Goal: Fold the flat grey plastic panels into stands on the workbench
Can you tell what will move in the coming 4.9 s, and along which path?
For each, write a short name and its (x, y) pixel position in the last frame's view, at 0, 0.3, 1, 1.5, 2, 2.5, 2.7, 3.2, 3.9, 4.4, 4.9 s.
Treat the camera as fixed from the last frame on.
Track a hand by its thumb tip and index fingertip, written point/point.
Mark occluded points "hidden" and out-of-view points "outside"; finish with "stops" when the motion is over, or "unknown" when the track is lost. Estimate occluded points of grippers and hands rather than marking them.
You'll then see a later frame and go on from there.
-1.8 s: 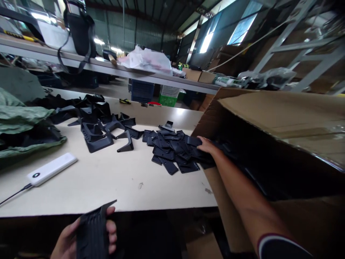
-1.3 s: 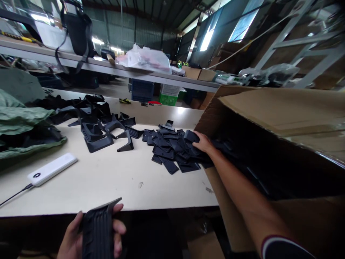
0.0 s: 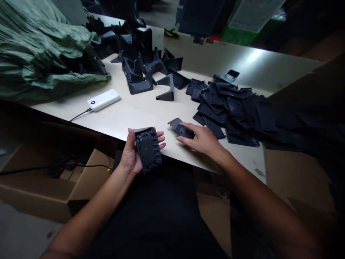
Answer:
grey ribbed U-shaped plastic bracket: (148, 148) (145, 143) (141, 144) (144, 143) (143, 148) (143, 143) (142, 137) (147, 136) (140, 130) (143, 129) (147, 133)
flat grey keyhole panel: (182, 129) (159, 138) (149, 141) (153, 152) (152, 155) (156, 156) (157, 148) (159, 148) (155, 121) (143, 146) (152, 146)
left hand: (129, 125)/(156, 130) (130, 120)/(156, 122) (135, 123)/(156, 125) (135, 118)/(145, 124) (141, 120)/(140, 133) (140, 116)/(137, 123) (142, 113)/(139, 121) (154, 133)/(140, 144) (138, 119)/(136, 130) (138, 115)/(151, 125) (153, 126)/(154, 125)
right hand: (178, 138)/(178, 124) (155, 153)/(160, 127) (146, 150)/(151, 130) (148, 151)/(148, 148) (146, 160)/(151, 155) (166, 141)/(170, 157) (168, 130)/(176, 150) (156, 127)/(173, 143) (159, 128)/(156, 134) (150, 152)/(152, 157) (153, 140)/(148, 141)

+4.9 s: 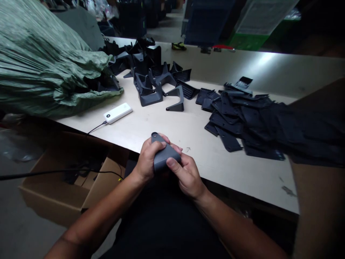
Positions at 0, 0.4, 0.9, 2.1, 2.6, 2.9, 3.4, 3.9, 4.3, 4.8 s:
grey ribbed U-shaped plastic bracket: (162, 150) (160, 150) (154, 149) (182, 166) (170, 151) (157, 146) (145, 136) (135, 134) (131, 137) (20, 133)
flat grey keyhole panel: (167, 163) (165, 163) (159, 163) (191, 157) (173, 164) (160, 158) (149, 146) (142, 144) (145, 145) (11, 133)
left hand: (167, 143)/(168, 141) (163, 140)/(166, 141) (153, 137)/(157, 138) (170, 156)/(171, 161) (169, 140)/(174, 142) (154, 136)/(159, 138) (140, 127)/(147, 128) (129, 122)/(136, 125) (124, 135)/(123, 143) (31, 145)/(41, 129)
right hand: (168, 158)/(163, 157) (165, 166)/(163, 154) (168, 163)/(162, 157) (199, 154)/(186, 153) (171, 164)/(167, 158) (159, 158)/(156, 151) (142, 149)/(146, 132) (150, 136)/(147, 142) (142, 130)/(141, 140) (158, 121)/(159, 127)

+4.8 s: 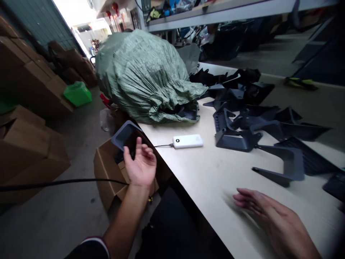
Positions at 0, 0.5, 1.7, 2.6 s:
left hand: (127, 147)/(138, 139) (207, 177)/(208, 182) (230, 179)/(227, 186) (236, 183)/(229, 189)
right hand: (252, 193)/(239, 191) (257, 197)/(257, 206) (279, 203)/(265, 211) (271, 201)/(259, 213)

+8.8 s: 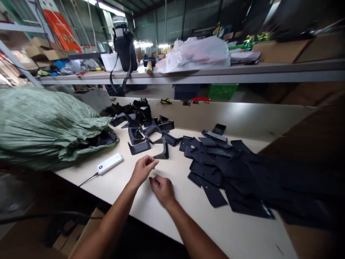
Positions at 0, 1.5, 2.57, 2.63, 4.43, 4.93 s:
grey ribbed U-shaped plastic bracket: (163, 150) (129, 193) (139, 206) (140, 204) hidden hidden
flat grey keyhole panel: (219, 129) (219, 129) (218, 128) (220, 127) (208, 132) (246, 135)
flat grey plastic panel: (215, 137) (215, 137) (215, 137) (215, 137) (202, 133) (203, 138)
left hand: (159, 160)/(156, 163) (127, 180)/(140, 174) (139, 197)/(150, 212) (139, 198)/(151, 213) unknown
right hand: (151, 178)/(155, 188) (194, 163)/(196, 162) (214, 127)/(219, 131) (218, 124)/(223, 129) (201, 126)/(205, 133) (229, 129)/(238, 135)

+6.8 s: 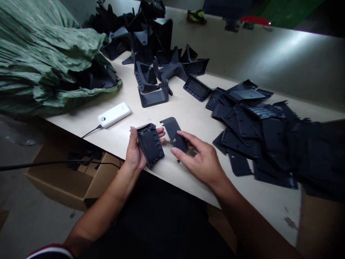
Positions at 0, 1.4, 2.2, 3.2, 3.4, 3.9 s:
grey ribbed U-shaped plastic bracket: (150, 145) (165, 145) (157, 147) (153, 156) (151, 152) (154, 159)
flat grey keyhole panel: (175, 135) (173, 154) (166, 159) (168, 170) (169, 158) (170, 148)
left hand: (132, 124)/(156, 127) (162, 132)/(182, 130) (151, 116)/(152, 126) (165, 153)/(154, 163) (158, 146)/(149, 156) (158, 153)/(154, 158)
right hand: (173, 149)/(177, 132) (176, 138)/(167, 135) (161, 157)/(165, 154) (171, 147)/(181, 166) (185, 135)/(184, 143) (174, 153)/(168, 153)

